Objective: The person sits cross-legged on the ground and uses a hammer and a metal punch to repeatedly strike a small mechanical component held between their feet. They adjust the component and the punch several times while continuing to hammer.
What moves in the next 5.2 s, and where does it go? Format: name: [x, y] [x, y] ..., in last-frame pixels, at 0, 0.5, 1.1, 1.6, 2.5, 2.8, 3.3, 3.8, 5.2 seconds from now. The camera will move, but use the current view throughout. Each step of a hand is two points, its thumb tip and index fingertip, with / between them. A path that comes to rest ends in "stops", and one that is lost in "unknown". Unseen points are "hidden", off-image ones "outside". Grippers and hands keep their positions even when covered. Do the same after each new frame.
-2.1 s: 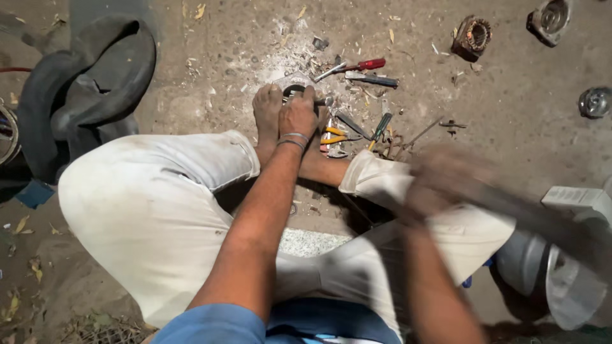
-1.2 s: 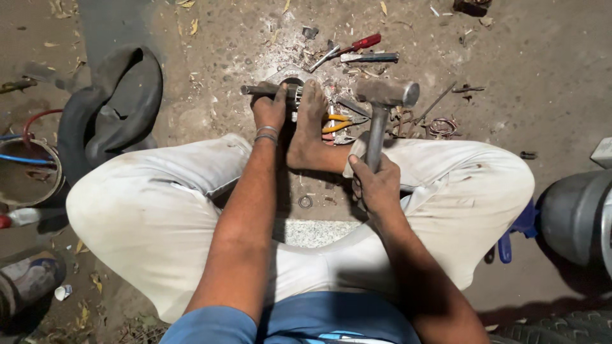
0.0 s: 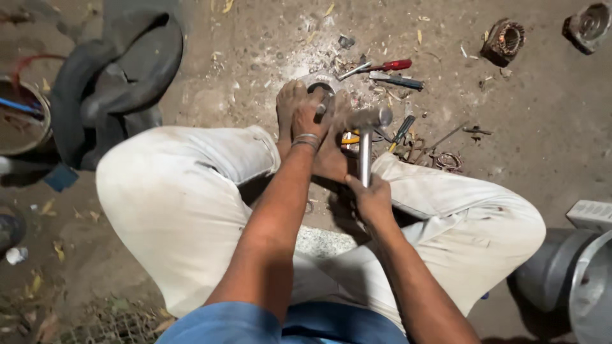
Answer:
steel hammer: [365, 139] [421, 151] [437, 154] [431, 157] [427, 162] [426, 162] [476, 179] [461, 169] [600, 207]
metal punch: [322, 105] [311, 72] [349, 113] [340, 94] [325, 104] [325, 103] [354, 113] [354, 113] [355, 120]
round metal motor component: [318, 93] [318, 93] [351, 99] [342, 105] [330, 102] stops
left hand: [334, 101]/[329, 96] [310, 90]/[312, 79] [334, 99]/[339, 89] [339, 107]/[338, 93] [343, 107]/[329, 105] [345, 106]/[333, 103] [359, 118]/[351, 105] [352, 112]/[348, 104] [347, 117]/[349, 107]
right hand: [352, 172]/[355, 177] [383, 191]/[385, 196] [403, 194]/[406, 202] [399, 197]/[399, 206] [396, 202]/[397, 208] [396, 204]/[397, 209] [434, 200]/[434, 196] [398, 168]/[403, 163] [495, 209]/[496, 202]

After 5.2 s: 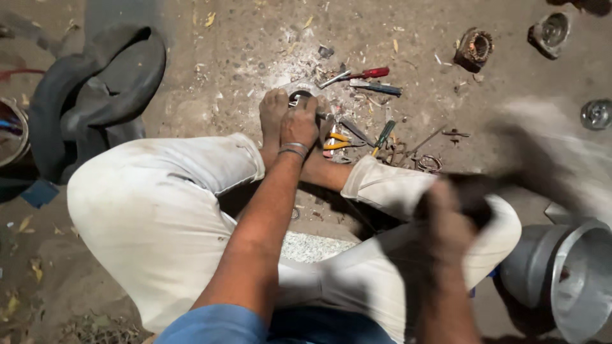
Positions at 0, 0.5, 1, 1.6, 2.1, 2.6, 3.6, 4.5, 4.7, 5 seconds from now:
steel hammer: [521, 177] [362, 148] [373, 158] [384, 156] [375, 156] [373, 160] [384, 159] [381, 160] [383, 160] [563, 165]
metal punch: [320, 115] [304, 103] [287, 78] [310, 87] [309, 90] [289, 33] [280, 99] [300, 102] [312, 107] [326, 110]
left hand: [313, 112]/[314, 103] [306, 115]/[309, 106] [292, 103]/[291, 73] [310, 98]/[312, 93] [303, 114]/[315, 97] [298, 50]/[291, 48] [307, 106]/[296, 105] [315, 105]/[308, 104] [318, 115]/[312, 103] [328, 109]/[320, 104]
right hand: [434, 185]/[440, 180] [338, 178]/[342, 182] [349, 181]/[354, 192] [360, 179]/[365, 190] [353, 179]/[357, 188] [350, 185]/[353, 192] [359, 185]/[364, 194] [358, 187]/[361, 196] [361, 189]/[364, 197] [460, 179]/[452, 179]

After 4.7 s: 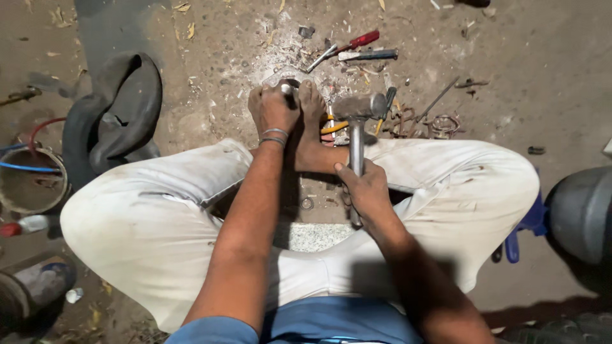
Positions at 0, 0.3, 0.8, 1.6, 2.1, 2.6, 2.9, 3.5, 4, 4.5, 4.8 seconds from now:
steel hammer: [357, 132] [521, 100] [338, 130] [360, 127] [362, 135] [363, 142] [365, 141] [366, 134] [364, 135] [357, 145] [355, 140]
metal punch: [288, 92] [302, 92] [288, 97] [279, 100] [306, 102] [287, 101] [251, 75] [285, 77] [290, 81] [254, 72] [258, 81]
round metal motor component: [290, 87] [290, 87] [290, 87] [290, 87] [290, 87] [290, 87] [290, 87] [295, 95] [295, 98] [289, 95] [289, 95]
left hand: [296, 99]/[287, 88] [303, 90]/[295, 88] [303, 94]/[290, 89] [290, 101]/[282, 97] [295, 106]/[297, 94] [290, 100]/[285, 93] [262, 92]/[254, 78] [285, 95]/[289, 87] [286, 96]/[283, 70] [279, 76]/[271, 79] [281, 89]/[269, 90]
right hand: [338, 166]/[345, 173] [417, 138]/[414, 140] [320, 167]/[328, 165] [336, 160]/[343, 166] [457, 173]/[452, 155] [338, 178]/[346, 180] [339, 171]/[348, 180] [344, 167]/[348, 177] [341, 168]/[348, 178] [336, 177]/[343, 185] [334, 172]/[342, 180]

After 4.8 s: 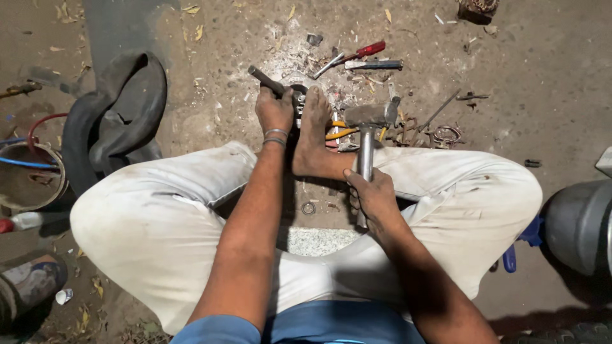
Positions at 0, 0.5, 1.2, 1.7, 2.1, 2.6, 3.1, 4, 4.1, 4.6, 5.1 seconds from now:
steel hammer: [367, 140] [366, 143] [365, 144] [367, 142] [547, 147] [366, 152] [367, 136] [421, 122] [576, 136] [399, 109] [401, 123]
metal punch: [268, 81] [265, 91] [270, 93] [291, 92] [306, 91] [280, 96] [269, 94] [302, 104] [307, 98] [280, 110] [278, 99]
left hand: [291, 90]/[279, 91] [291, 94]/[284, 101] [292, 95]/[285, 102] [303, 95]/[287, 87] [310, 95]/[299, 91] [295, 97]/[282, 98] [289, 94]/[281, 109] [314, 104]/[298, 97] [314, 101]/[298, 94] [287, 103]/[280, 98] [296, 99]/[288, 104]
right hand: [345, 171]/[353, 180] [346, 174]/[352, 183] [345, 175]/[352, 183] [346, 176]/[352, 183] [480, 129]/[456, 144] [349, 187]/[358, 188] [346, 174]/[353, 178] [381, 161]/[386, 166] [439, 146]/[440, 150] [364, 150]/[370, 160] [370, 157]/[375, 165]

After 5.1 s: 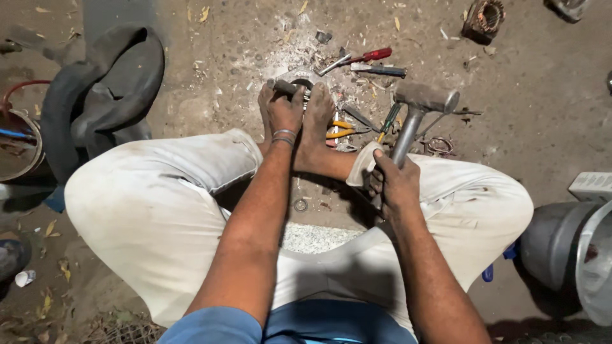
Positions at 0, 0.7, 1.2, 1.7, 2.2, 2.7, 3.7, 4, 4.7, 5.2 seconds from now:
steel hammer: [412, 121] [396, 118] [392, 125] [388, 131] [411, 144] [427, 130] [382, 141] [376, 133] [547, 146] [393, 135]
metal punch: [285, 87] [288, 88] [317, 92] [301, 95] [282, 87] [322, 94] [276, 87] [289, 87] [322, 88] [284, 78]
left hand: [303, 88]/[294, 93] [306, 89]/[295, 92] [326, 97]/[309, 88] [312, 92]/[298, 93] [304, 87]/[296, 92] [330, 99]/[313, 89] [300, 87]/[293, 93] [305, 87]/[292, 86] [327, 95]/[312, 83] [304, 82]/[294, 83]
right hand: [378, 152]/[381, 160] [368, 157]/[370, 158] [498, 131]/[490, 134] [359, 173]/[369, 182] [384, 155]/[386, 165] [394, 157]/[402, 166] [356, 162]/[360, 167] [354, 158]/[358, 161] [387, 114]/[395, 118] [367, 159]/[371, 164]

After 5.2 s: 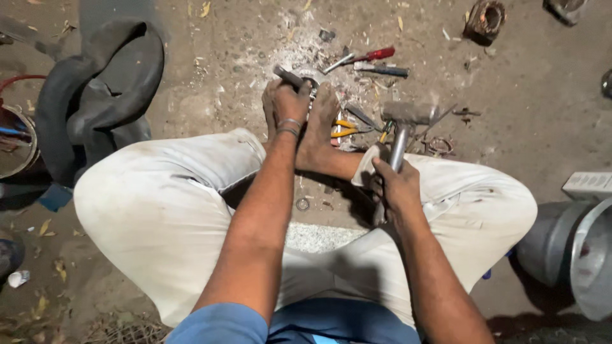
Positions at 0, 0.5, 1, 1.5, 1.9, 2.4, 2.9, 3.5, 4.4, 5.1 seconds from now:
steel hammer: [402, 137] [400, 129] [404, 130] [396, 130] [400, 135] [395, 133] [395, 131] [534, 131] [394, 125] [391, 127]
metal punch: [290, 77] [304, 76] [311, 71] [307, 30] [291, 64] [281, 77] [305, 80] [328, 86] [269, 74] [293, 84]
left hand: [310, 81]/[300, 82] [302, 104]/[308, 81] [308, 84]/[311, 82] [305, 43]/[298, 14] [312, 77]/[302, 80] [305, 85]/[294, 92] [318, 89]/[303, 82] [333, 91]/[319, 86] [301, 75]/[298, 78] [311, 89]/[303, 86]
right hand: [376, 160]/[379, 165] [377, 153]/[381, 160] [383, 153]/[388, 161] [376, 155]/[378, 161] [378, 157]/[381, 163] [376, 158]/[378, 163] [376, 159]/[377, 160] [415, 108]/[423, 115] [370, 151]/[374, 156] [370, 155]/[373, 159]

